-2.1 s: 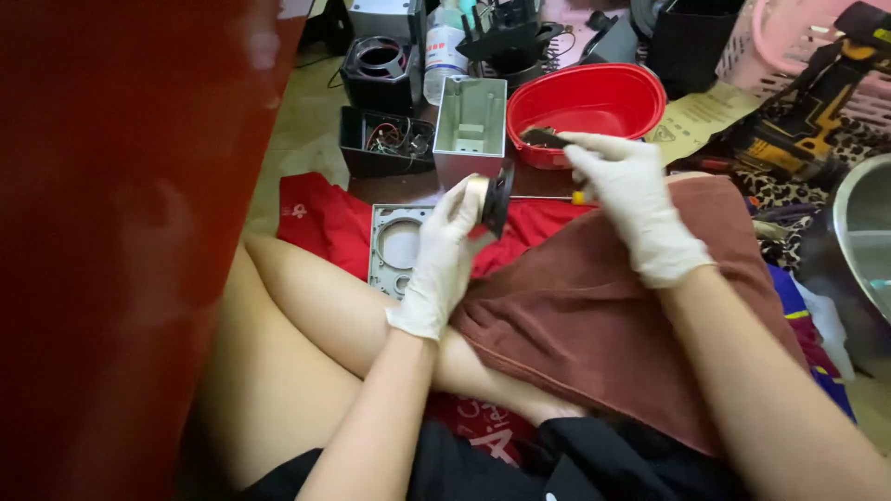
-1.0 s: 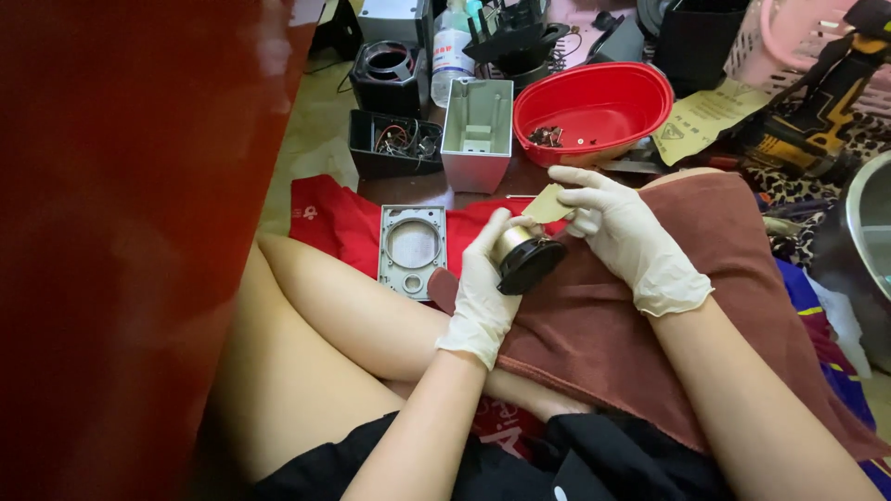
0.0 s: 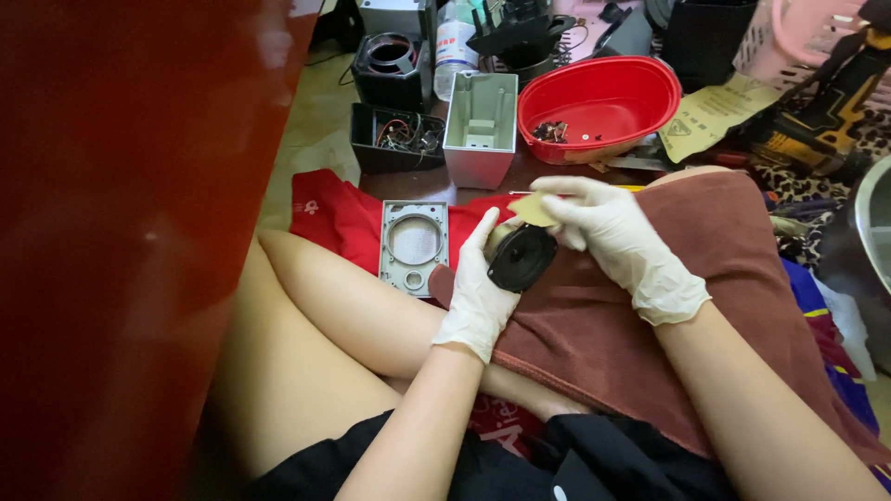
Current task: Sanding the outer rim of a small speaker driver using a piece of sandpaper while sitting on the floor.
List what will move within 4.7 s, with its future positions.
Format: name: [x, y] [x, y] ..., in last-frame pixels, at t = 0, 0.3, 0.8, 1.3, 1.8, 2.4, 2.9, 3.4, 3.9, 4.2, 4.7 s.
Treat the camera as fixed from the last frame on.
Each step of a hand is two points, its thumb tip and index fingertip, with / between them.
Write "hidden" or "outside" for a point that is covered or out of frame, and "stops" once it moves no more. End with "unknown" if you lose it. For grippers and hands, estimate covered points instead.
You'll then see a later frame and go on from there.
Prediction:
small tan piece of sandpaper: [532, 209] [531, 209] [525, 215] [528, 210] [533, 208] [521, 223] [514, 231] [508, 244] [511, 241] stops
right hand: [550, 197]/[542, 176] [539, 198]/[543, 177] [532, 203]/[533, 183] [536, 197]/[537, 174] [541, 197]/[543, 176] [526, 212]/[524, 185] [524, 221]/[522, 192] [507, 238]/[504, 204] [514, 236]/[512, 204] [522, 226]/[519, 198] [517, 225]/[514, 197]

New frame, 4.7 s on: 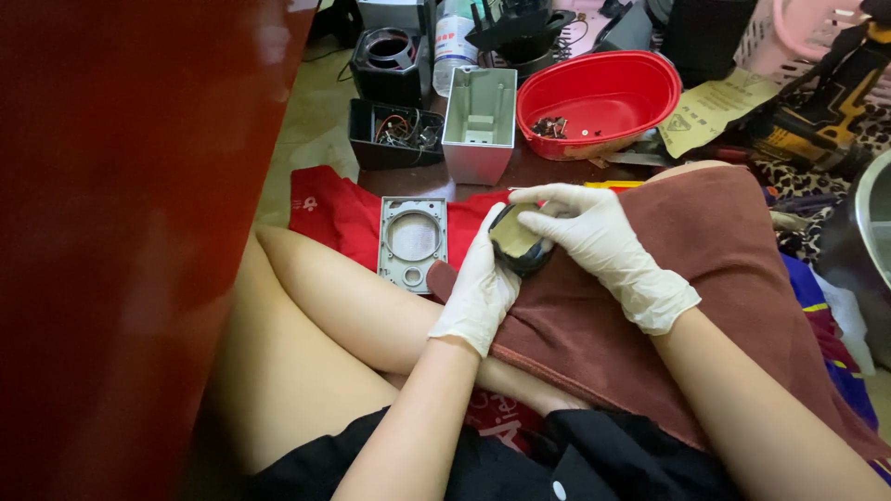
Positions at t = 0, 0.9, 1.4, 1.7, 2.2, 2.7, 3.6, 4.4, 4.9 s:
small tan piece of sandpaper: [514, 232] [516, 228] [519, 223] [528, 210] [536, 198] [535, 198] [531, 202] [530, 199] [526, 207]
right hand: [518, 221]/[515, 193] [516, 215]/[517, 186] [520, 209]/[521, 182] [531, 197]/[535, 171] [547, 186]/[551, 163] [546, 187]/[549, 164] [540, 189]/[546, 167] [542, 188]/[546, 167] [534, 194]/[539, 166]

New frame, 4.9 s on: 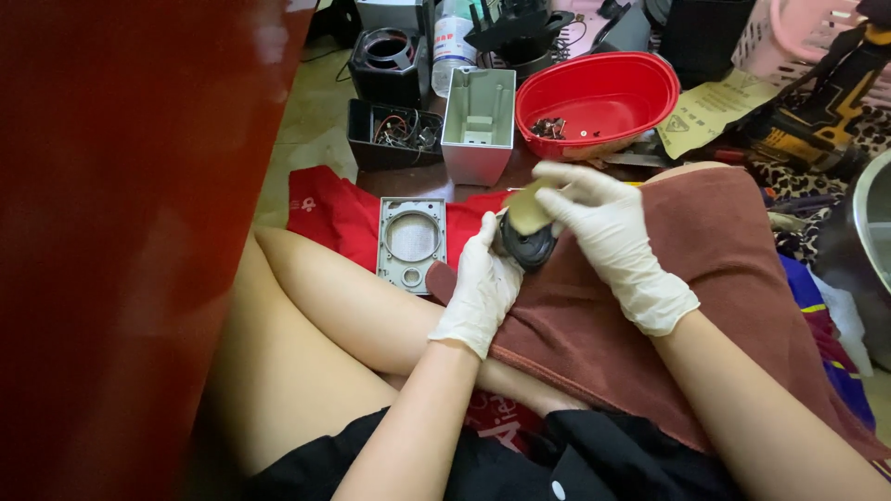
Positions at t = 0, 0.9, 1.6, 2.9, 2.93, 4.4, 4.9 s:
small black speaker driver: [528, 242] [517, 233] [514, 230] [511, 224] [508, 222] [513, 229] [515, 231]
small tan piece of sandpaper: [528, 207] [513, 234] [512, 236] [515, 241] [511, 243] [517, 236] [518, 235]
right hand: [536, 194]/[542, 166] [512, 224]/[517, 194] [519, 224]/[522, 198] [528, 231]/[530, 217] [524, 236]/[526, 222] [526, 229]/[533, 215] [529, 227]/[532, 215]

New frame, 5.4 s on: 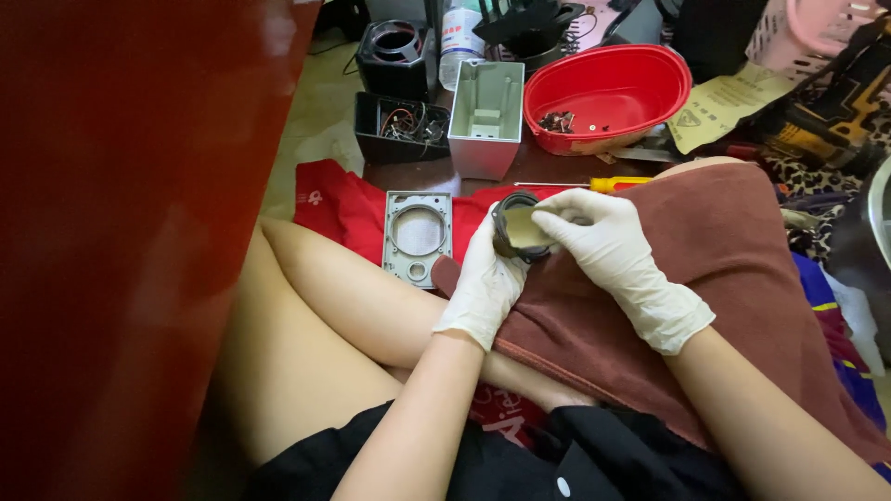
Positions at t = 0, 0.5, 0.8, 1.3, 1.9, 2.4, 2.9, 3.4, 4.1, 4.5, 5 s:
small black speaker driver: [521, 225] [518, 218] [515, 215] [517, 217] [516, 216] [518, 214] [513, 216] [502, 212] [493, 219] stops
small tan piece of sandpaper: [525, 228] [518, 233] [513, 240] [516, 233] [516, 242] [521, 238] [513, 244] [516, 246] [510, 255] [516, 244] [512, 250]
left hand: [493, 198]/[510, 206] [494, 200]/[512, 207] [497, 200]/[513, 205] [492, 198]/[511, 207] [495, 200]/[513, 206] [492, 197]/[511, 205] [490, 198]/[508, 204] [464, 202]/[491, 205] [455, 205]/[488, 210] stops
right hand: [540, 219]/[542, 206] [528, 225]/[534, 211] [520, 231]/[524, 216] [529, 225]/[534, 211] [525, 238]/[529, 221] [528, 235]/[533, 220] [521, 240]/[527, 223] [521, 240]/[526, 224] [518, 252]/[521, 233] [526, 240]/[530, 226] [521, 246]/[526, 229]

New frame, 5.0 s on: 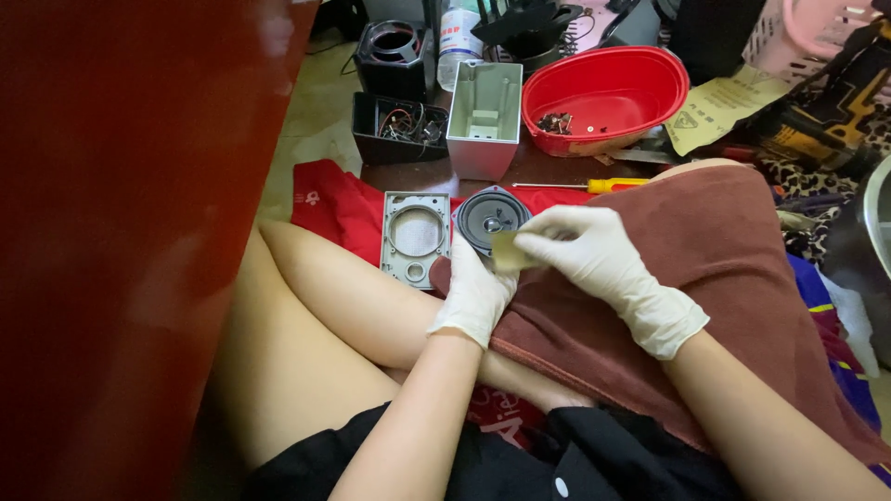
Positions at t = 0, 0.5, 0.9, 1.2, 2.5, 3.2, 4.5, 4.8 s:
small tan piece of sandpaper: [510, 252] [504, 260] [506, 249] [507, 252] [514, 243] [515, 240] [525, 218] [531, 211]
right hand: [518, 247]/[524, 231] [512, 256]/[514, 239] [515, 245]/[519, 230] [514, 246]/[517, 231] [518, 244]/[525, 228] [525, 240]/[531, 228] [531, 215]/[543, 205] [537, 206]/[550, 197]

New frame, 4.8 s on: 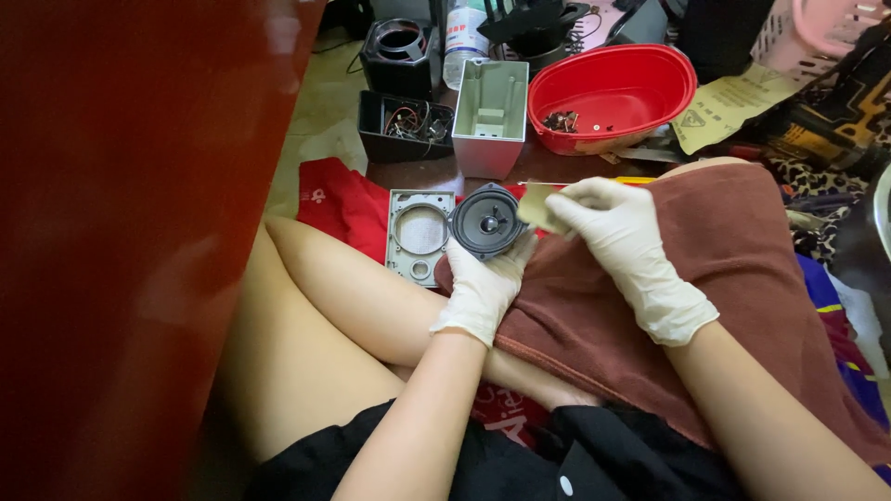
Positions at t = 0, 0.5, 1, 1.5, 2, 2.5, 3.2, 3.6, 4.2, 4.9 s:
small tan piece of sandpaper: [539, 207] [546, 200] [551, 196] [561, 190] [558, 187] [559, 185] [551, 194] [542, 199] [542, 202] [558, 194]
right hand: [545, 203]/[559, 193] [551, 198]/[564, 190] [559, 191]/[571, 185] [564, 187]/[578, 182] [561, 184]/[575, 178] [571, 180]/[583, 177] [555, 189]/[567, 182] [544, 196]/[557, 188] [543, 198]/[558, 189] [563, 192]/[574, 181]

